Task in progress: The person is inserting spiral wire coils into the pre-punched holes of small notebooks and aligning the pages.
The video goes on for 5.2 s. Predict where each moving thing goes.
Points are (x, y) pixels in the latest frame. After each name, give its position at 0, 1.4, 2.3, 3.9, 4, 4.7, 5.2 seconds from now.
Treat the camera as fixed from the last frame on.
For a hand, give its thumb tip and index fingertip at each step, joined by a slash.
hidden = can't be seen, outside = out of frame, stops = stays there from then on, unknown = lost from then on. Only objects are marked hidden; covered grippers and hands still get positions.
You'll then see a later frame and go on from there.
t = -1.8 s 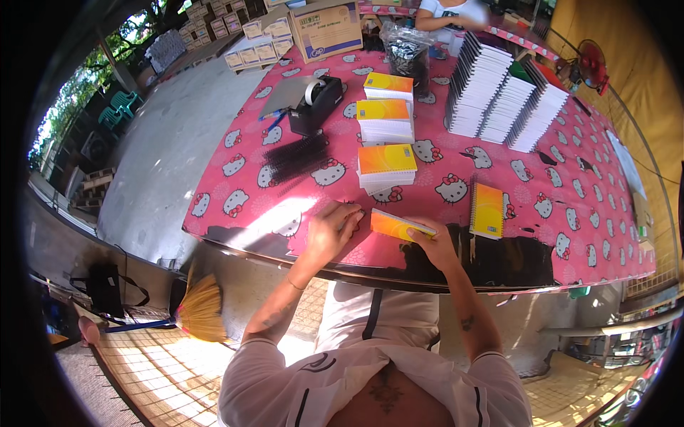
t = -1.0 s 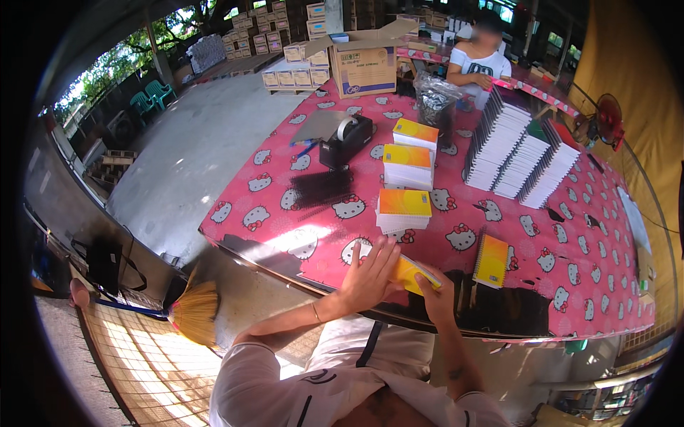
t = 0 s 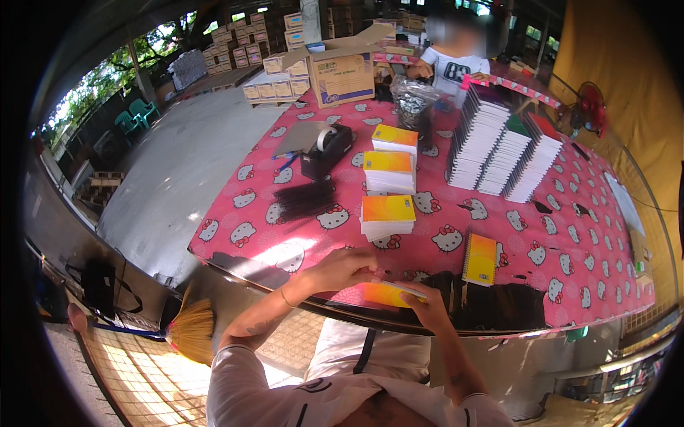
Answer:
small yellow-orange notebook: (393, 295) (389, 286) (381, 291) (392, 293) (394, 292) (478, 257) (477, 255)
black spiral wire coil: (369, 275) (372, 269) (373, 283) (396, 285) (398, 285) (462, 254) (464, 254)
left hand: (377, 280)/(374, 270) (386, 321)/(380, 290) (395, 306)/(387, 265) (393, 295)/(396, 282) (391, 293)/(394, 280) (387, 230)/(388, 221) (377, 217)/(382, 210)
right hand: (403, 294)/(399, 285) (397, 288)/(394, 277) (385, 296)/(382, 283) (410, 286)/(412, 280) (409, 285)/(414, 276) (486, 255)/(501, 241) (468, 253)/(482, 235)

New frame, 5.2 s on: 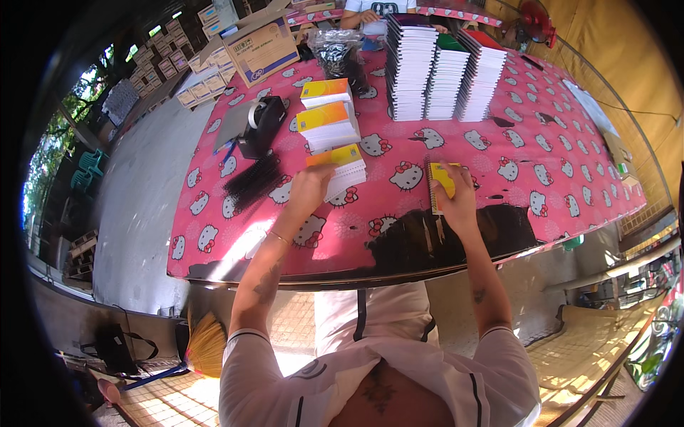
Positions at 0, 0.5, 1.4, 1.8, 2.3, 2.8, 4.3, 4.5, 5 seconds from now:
small yellow-orange notebook: (333, 159) (374, 232) (366, 214) (373, 231) (369, 232) (367, 231) (360, 246) (365, 242) (365, 239)
black spiral wire coil: hidden hidden hidden hidden hidden (310, 224) (330, 233) (330, 229) (336, 233)
left hand: (329, 175)/(331, 166) (343, 178)/(339, 165) (337, 204)/(337, 194) (363, 233)/(362, 215) (272, 188)/(269, 180) (327, 231)/(325, 220) (362, 251)/(339, 211) (373, 264)/(352, 223) (370, 255)/(360, 219)
right hand: (433, 186)/(444, 163) (386, 233)/(385, 223) (393, 223)/(388, 219) (381, 233)/(383, 224) (377, 235)/(370, 224) (377, 233)/(370, 224) (370, 241)/(364, 228) stops

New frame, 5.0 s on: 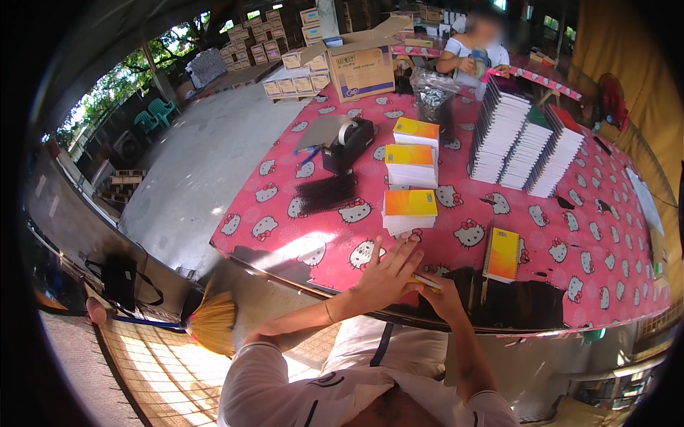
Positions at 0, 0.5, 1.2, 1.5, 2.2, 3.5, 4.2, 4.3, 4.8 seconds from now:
small yellow-orange notebook: (415, 280) (410, 275) (410, 281) (412, 281) (418, 284) (501, 252) stops
black spiral wire coil: (390, 267) (392, 262) (408, 273) (412, 275) (422, 277) (487, 250) stops
left hand: (414, 296)/(416, 261) (420, 304)/(417, 261) (423, 300)/(427, 269) (421, 296)/(430, 274) (418, 281)/(422, 273) (481, 255)/(494, 250) (401, 216)/(404, 210) (399, 211)/(403, 206) (405, 207)/(407, 201)
right hand: (417, 287)/(415, 274) (414, 283)/(412, 271) (412, 287)/(413, 281) (412, 288)/(413, 280) (438, 286)/(439, 281) (502, 278)/(513, 262) (453, 253)/(459, 234) (438, 244)/(445, 226) (434, 214)/(434, 198)

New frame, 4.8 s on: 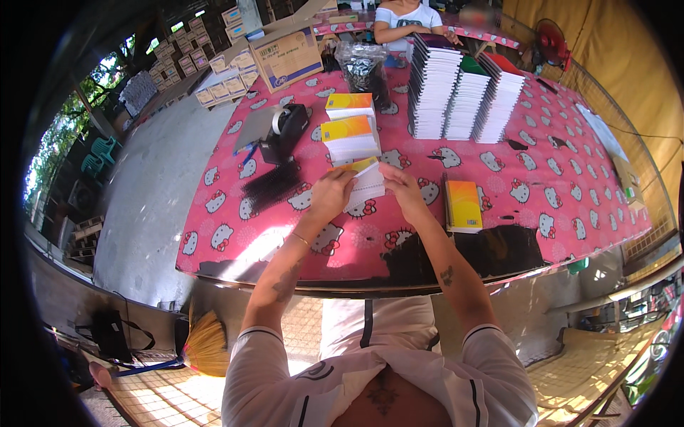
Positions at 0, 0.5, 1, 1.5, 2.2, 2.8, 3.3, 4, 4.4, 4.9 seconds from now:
small yellow-orange notebook: (358, 171) (359, 172) (377, 228) (376, 234) (381, 233) (381, 234) (380, 234) (384, 234) (385, 238) (377, 252)
black spiral wire coil: hidden hidden hidden hidden (328, 225) (337, 222) (341, 225) (346, 218) (356, 215) (357, 232)
left hand: (355, 180)/(356, 173) (356, 179)/(356, 172) (364, 229)/(370, 212) (293, 193)/(288, 184) (341, 232)/(342, 220) (347, 230)/(350, 217) (349, 226)/(352, 223) (360, 229)/(358, 219) (377, 252)/(366, 219) (382, 248)/(362, 207)
right hand: (386, 181)/(382, 165) (385, 184)/(381, 164) (386, 229)/(388, 209) (388, 234)/(386, 224) (393, 238)/(386, 230) (392, 239)/(385, 232) (391, 241)/(384, 232) (395, 238)/(389, 229) (398, 241)/(393, 231) (388, 249)/(384, 237)

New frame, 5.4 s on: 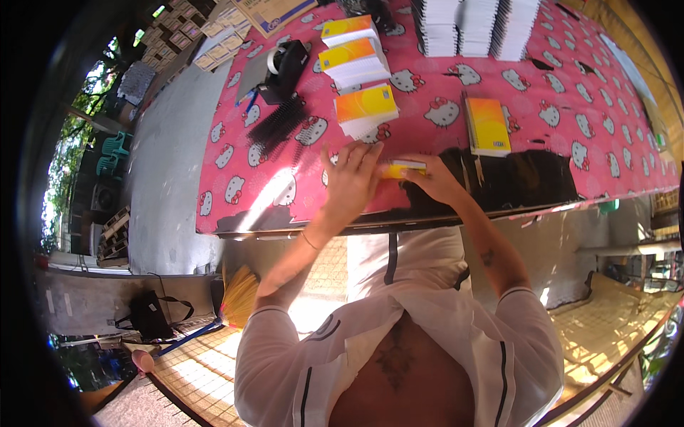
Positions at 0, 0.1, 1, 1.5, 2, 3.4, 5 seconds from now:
small yellow-orange notebook: (395, 169) (400, 169) (402, 169) (400, 168) (401, 170) (405, 174) (488, 125)
small yellow-orange notebook: (364, 104) (364, 104) (364, 104) (364, 104) (364, 104) (364, 104) (400, 131)
black spiral wire coil: (372, 160) (382, 160) (387, 160) (388, 160) (392, 164) (409, 166) (470, 124)
left hand: (392, 183)/(382, 151) (394, 177)/(387, 145) (403, 172)/(400, 157) (408, 174)/(401, 140) (408, 176)/(399, 148) (408, 174)/(407, 161) (378, 130)/(384, 119)
right hand: (404, 170)/(397, 159) (407, 173)/(398, 162) (402, 174)/(397, 162) (404, 174)/(399, 163) (402, 177)/(398, 165) (425, 166)/(423, 160) (426, 141)/(433, 113)

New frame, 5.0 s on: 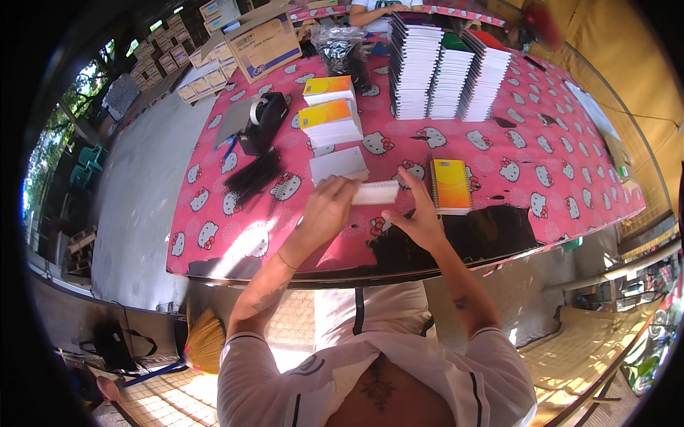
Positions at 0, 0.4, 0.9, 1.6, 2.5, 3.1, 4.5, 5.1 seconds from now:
small yellow-orange notebook: (369, 193) (379, 218) (380, 216) (381, 220) (370, 224) (369, 228) (377, 228) (375, 231)
loose yellow cover sheet: hidden hidden hidden (319, 144) (338, 168) stops
black spiral wire coil: hidden hidden hidden hidden (295, 198) (308, 216) (349, 208) (354, 219)
left hand: (348, 191)/(354, 181) (361, 210)/(358, 188) (366, 227)/(347, 204) (307, 179)/(306, 168) (313, 212)/(312, 200) (323, 224)/(323, 213) (368, 251)/(350, 215) (369, 251)/(357, 224)
right hand: (392, 203)/(399, 177) (387, 218)/(390, 209) (390, 221)/(393, 213) (392, 221)/(394, 213) (379, 228)/(374, 219) (378, 230)/(372, 222) (384, 229)/(380, 217) (379, 233)/(373, 220)

